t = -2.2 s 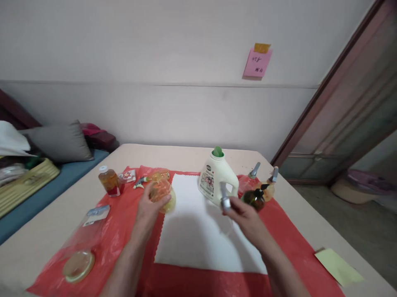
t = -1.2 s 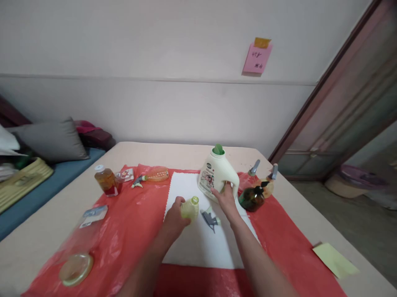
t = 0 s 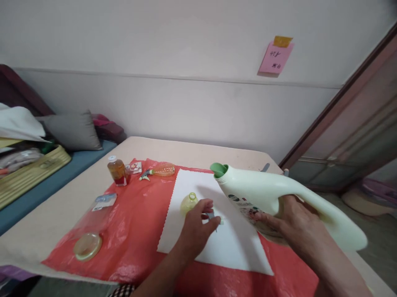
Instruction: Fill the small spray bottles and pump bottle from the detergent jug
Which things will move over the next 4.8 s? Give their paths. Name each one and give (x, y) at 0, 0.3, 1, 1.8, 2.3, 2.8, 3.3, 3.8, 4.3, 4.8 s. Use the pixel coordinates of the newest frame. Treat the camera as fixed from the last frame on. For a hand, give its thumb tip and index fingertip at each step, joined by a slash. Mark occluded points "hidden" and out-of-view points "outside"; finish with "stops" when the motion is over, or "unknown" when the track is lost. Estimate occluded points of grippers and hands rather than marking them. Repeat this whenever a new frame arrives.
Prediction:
pale green detergent jug: (276, 200) (277, 204) (278, 213) (274, 212) (271, 211) (269, 210) stops
left hand: (217, 215)/(212, 202) (227, 210)/(222, 198) (212, 198)/(217, 204) (207, 198)/(216, 199) stops

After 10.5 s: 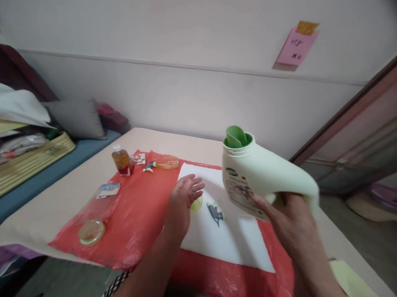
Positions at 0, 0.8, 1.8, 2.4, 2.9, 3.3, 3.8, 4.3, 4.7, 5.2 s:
round yellow spray bottle: (197, 203) (197, 203) (206, 202) (216, 205) (221, 207) (225, 208) (238, 219) (240, 212) (249, 225) (282, 224)
gray spray head with white collar: (215, 213) (215, 213) (281, 188) (246, 191) (246, 190) (249, 184) (267, 187) (298, 191) (308, 186) (323, 190)
left hand: (191, 178)/(194, 177) (198, 189)/(189, 182) (208, 212)/(205, 194) (214, 217)/(216, 196) (220, 217)/(218, 194) (230, 221)/(223, 195) (234, 214)/(214, 190) (244, 223)/(220, 200) (236, 213)/(235, 208) (240, 215)/(221, 196)

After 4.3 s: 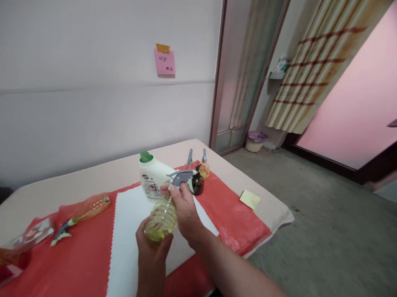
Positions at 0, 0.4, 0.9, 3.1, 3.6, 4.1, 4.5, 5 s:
round yellow spray bottle: (161, 220) (169, 227) (197, 203) (212, 181) stops
gray spray head with white collar: (181, 178) (179, 174) (203, 165) (214, 164) stops
slender ribbed yellow spray bottle: (92, 208) (92, 208) (92, 208) (102, 207) (138, 214) (138, 228) (133, 236) (156, 256)
gray spray head with green trigger: (63, 231) (63, 231) (63, 231) (60, 220) (88, 217) (127, 198) (114, 204) (146, 209)
left hand: (167, 227)/(151, 216) (158, 224)/(165, 216) (164, 222)/(150, 213) (96, 196)/(90, 198) (136, 223)/(118, 216) (138, 234)/(124, 215) (138, 231)/(119, 223) (158, 256)/(158, 229)
right hand: (171, 186)/(166, 187) (176, 185)/(168, 186) (196, 175)/(197, 176) unknown

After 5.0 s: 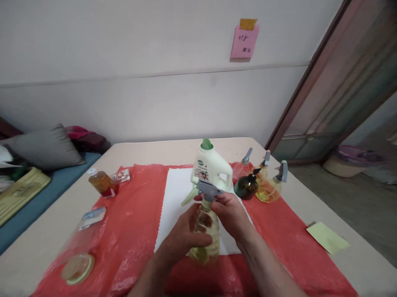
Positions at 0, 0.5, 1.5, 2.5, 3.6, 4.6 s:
pale green detergent jug: (212, 167) (212, 167) (212, 167) (209, 170) hidden (263, 201)
slender ribbed yellow spray bottle: (205, 235) (203, 216) (133, 190) (185, 206) stops
gray spray head with green trigger: (207, 191) (204, 186) (179, 194) (180, 187) stops
left hand: (215, 239)/(212, 213) (216, 228)/(196, 201) (126, 183)/(123, 182) (183, 217)/(181, 197) (209, 218)/(206, 223) (195, 196)/(207, 201)
right hand: (208, 206)/(201, 200) (204, 197)/(203, 189) (178, 194)/(182, 199) (204, 172)/(211, 166) unknown

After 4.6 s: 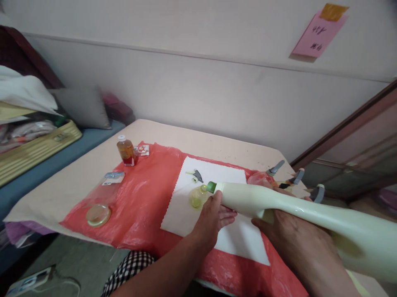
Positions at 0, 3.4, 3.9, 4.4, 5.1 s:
pale green detergent jug: (301, 217) (287, 211) stops

